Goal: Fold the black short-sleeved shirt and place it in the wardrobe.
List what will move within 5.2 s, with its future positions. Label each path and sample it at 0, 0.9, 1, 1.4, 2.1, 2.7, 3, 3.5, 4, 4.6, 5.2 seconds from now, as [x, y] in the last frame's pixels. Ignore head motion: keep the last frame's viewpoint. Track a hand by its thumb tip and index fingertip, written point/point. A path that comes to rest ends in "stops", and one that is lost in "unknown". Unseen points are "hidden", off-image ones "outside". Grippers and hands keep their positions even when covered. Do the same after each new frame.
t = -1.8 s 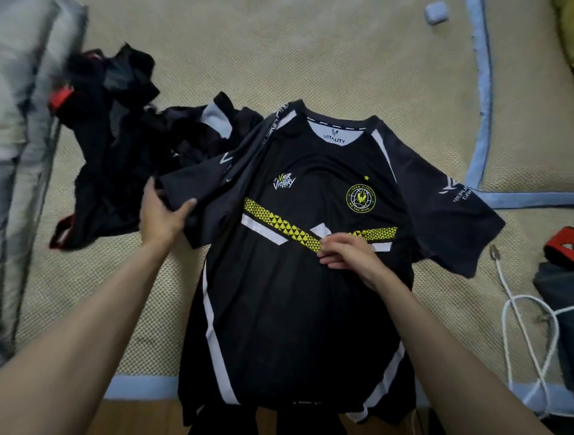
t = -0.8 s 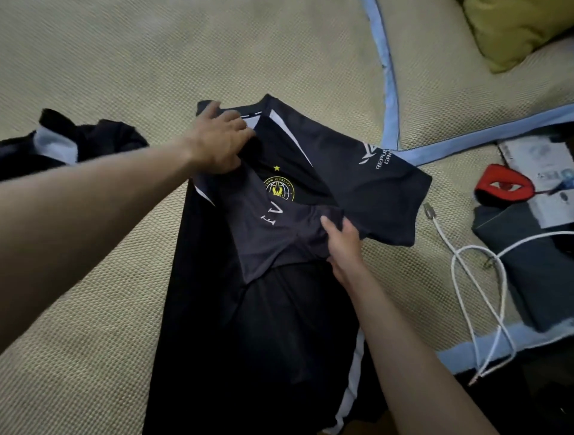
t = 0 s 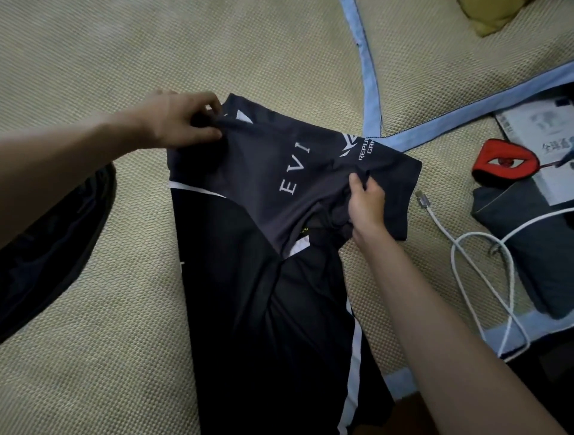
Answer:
black jersey with yellow chevron: [269, 265] [281, 250] [281, 248] [288, 251] [287, 273] [300, 321] [311, 346] [309, 308] [307, 293] [294, 270] [306, 259]
left hand: [219, 131]/[218, 116] [229, 102]/[224, 100] [232, 94]/[227, 91] [253, 145]/[247, 113] [267, 427]/[235, 389] outside outside [319, 361]/[343, 350] [307, 305]/[337, 277] [326, 293]/[332, 258] [313, 198]/[303, 166]
right hand: [355, 172]/[351, 166] [411, 160]/[403, 162] [415, 160]/[408, 162] [387, 202]/[401, 204] [342, 407]/[348, 389] outside/[396, 423] outside outside outside outside/[397, 427] [377, 198]/[358, 195]

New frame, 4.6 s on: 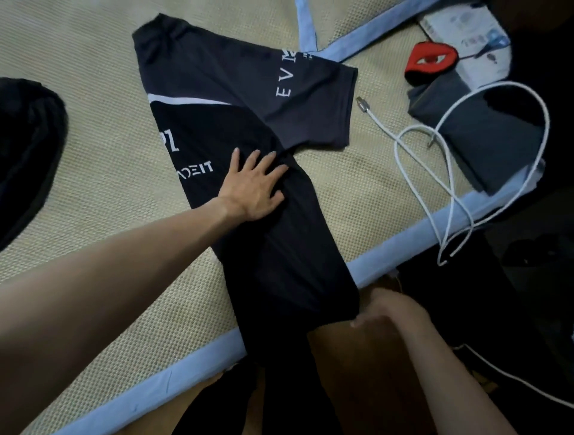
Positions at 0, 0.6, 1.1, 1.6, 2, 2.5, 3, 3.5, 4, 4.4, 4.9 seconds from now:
black jersey with yellow chevron: [251, 179] [263, 168] [246, 156] [242, 169] [230, 138] [236, 172] [255, 208] [238, 198] [269, 236] [253, 234] hidden
left hand: [281, 191]/[285, 163] [261, 113]/[249, 85] [280, 114]/[272, 88] [155, 72]/[142, 79] outside [193, 220]/[206, 207] [203, 139]/[191, 116] [207, 174]/[208, 160] [254, 231]/[234, 198] [212, 215]/[202, 226] unknown
right hand: [347, 330]/[365, 310] [317, 100]/[301, 104] [266, 92]/[257, 57] [262, 75]/[267, 84] [222, 16]/[226, 1] [304, 170]/[285, 156] [241, 124]/[245, 102] [278, 158]/[268, 142] [258, 210]/[268, 184] [267, 222]/[279, 217] unknown

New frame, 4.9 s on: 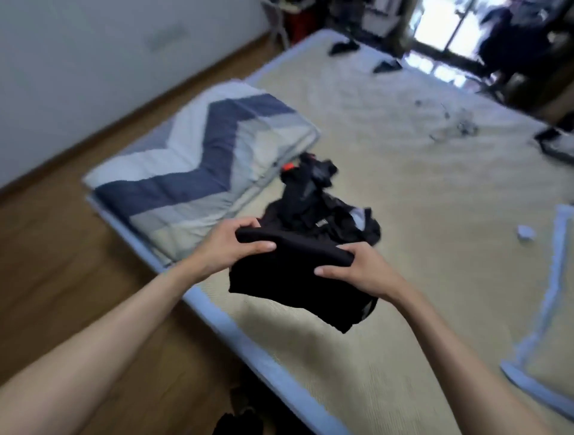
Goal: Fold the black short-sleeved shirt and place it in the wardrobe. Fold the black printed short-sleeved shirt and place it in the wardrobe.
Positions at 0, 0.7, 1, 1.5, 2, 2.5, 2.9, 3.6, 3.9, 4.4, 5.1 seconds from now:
black jersey with yellow chevron: [300, 278] outside hidden hidden hidden hidden hidden hidden hidden hidden hidden
black Astralis jersey with red trim: [336, 224] [336, 224] [336, 224] [336, 224] [336, 224] [336, 224] [336, 224] [336, 224] [336, 224] [336, 224] [319, 234]
right hand: [314, 271]/[323, 268] outside unknown

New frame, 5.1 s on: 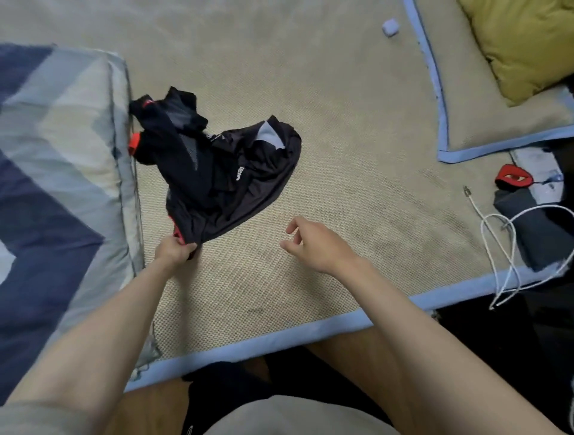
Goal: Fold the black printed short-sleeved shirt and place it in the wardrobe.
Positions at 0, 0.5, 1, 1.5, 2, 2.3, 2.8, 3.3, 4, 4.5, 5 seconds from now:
black Astralis jersey with red trim: [242, 184] [209, 182] [290, 252] [362, 267] [376, 201] [470, 239] hidden outside [299, 277] [288, 244] [288, 240]
left hand: [196, 247]/[190, 256] outside unknown
right hand: [280, 241]/[289, 232] [117, 178]/[196, 72] unknown

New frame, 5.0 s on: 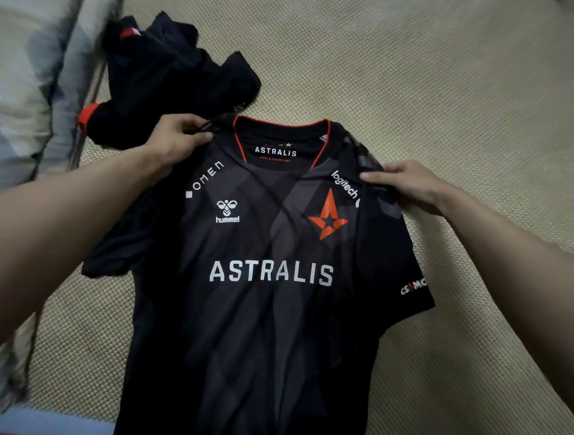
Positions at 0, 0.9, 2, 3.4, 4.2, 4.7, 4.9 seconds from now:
black Astralis jersey with red trim: [265, 291] [259, 301] [233, 320] [238, 331] [246, 332] [250, 311] [252, 303]
left hand: [213, 136]/[216, 127] [101, 212]/[95, 207] [134, 363]/[114, 349] outside outside [137, 399]/[115, 402] [123, 379]/[111, 391]
right hand: [360, 177]/[367, 186] [464, 259]/[488, 245] [235, 350]/[252, 318] outside outside [345, 416]/[367, 421] [357, 427]/outside

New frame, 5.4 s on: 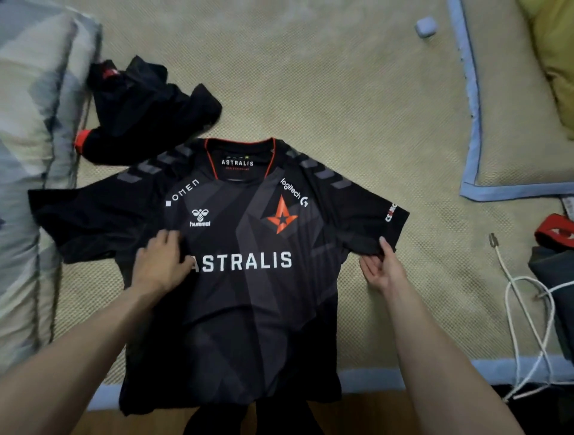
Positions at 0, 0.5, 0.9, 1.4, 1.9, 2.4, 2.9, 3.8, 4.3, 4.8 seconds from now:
black Astralis jersey with red trim: [238, 278] [231, 271] [233, 273] [235, 278] [236, 279] [258, 280] [267, 263] [298, 253] [294, 268] [289, 291]
left hand: [190, 258]/[178, 244] [81, 213]/[57, 185] [119, 184]/[118, 184] [146, 239]/[136, 190] [154, 215]/[154, 214] [276, 188]/[290, 183] [236, 161]/[243, 159] [290, 143]/[287, 136] [302, 237]/[297, 224] [234, 390]/[226, 364]
right hand: [375, 239]/[371, 246] [324, 220]/[326, 234] [192, 225]/[198, 216] [192, 238]/[199, 230] [167, 238]/[191, 219] [307, 239]/[306, 241] [337, 246]/[345, 243] [408, 230]/[407, 230] [381, 265]/[401, 260] [321, 358]/[330, 357]

